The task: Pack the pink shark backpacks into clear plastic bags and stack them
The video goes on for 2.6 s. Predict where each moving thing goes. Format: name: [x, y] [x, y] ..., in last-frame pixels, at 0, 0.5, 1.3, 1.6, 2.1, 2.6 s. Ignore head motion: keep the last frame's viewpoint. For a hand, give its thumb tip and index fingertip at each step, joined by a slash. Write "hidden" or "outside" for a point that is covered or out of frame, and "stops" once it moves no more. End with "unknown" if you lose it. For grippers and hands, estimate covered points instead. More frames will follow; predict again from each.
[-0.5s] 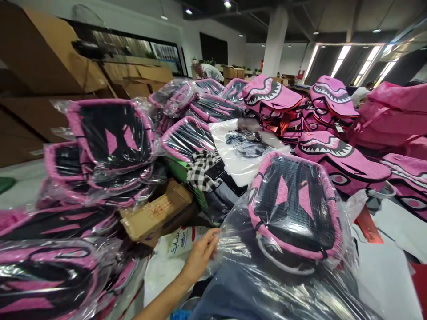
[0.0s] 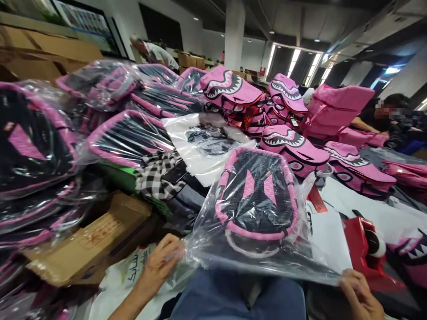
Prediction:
left hand: [184, 253]/[182, 254] [192, 217]/[194, 215] [251, 226]/[245, 232] [253, 225]/[243, 230] stops
right hand: [340, 278]/[341, 284] [325, 243]/[320, 246] [331, 243]/[324, 245] [341, 245]/[335, 250] [393, 264]/[387, 276] [390, 290]/[391, 310]

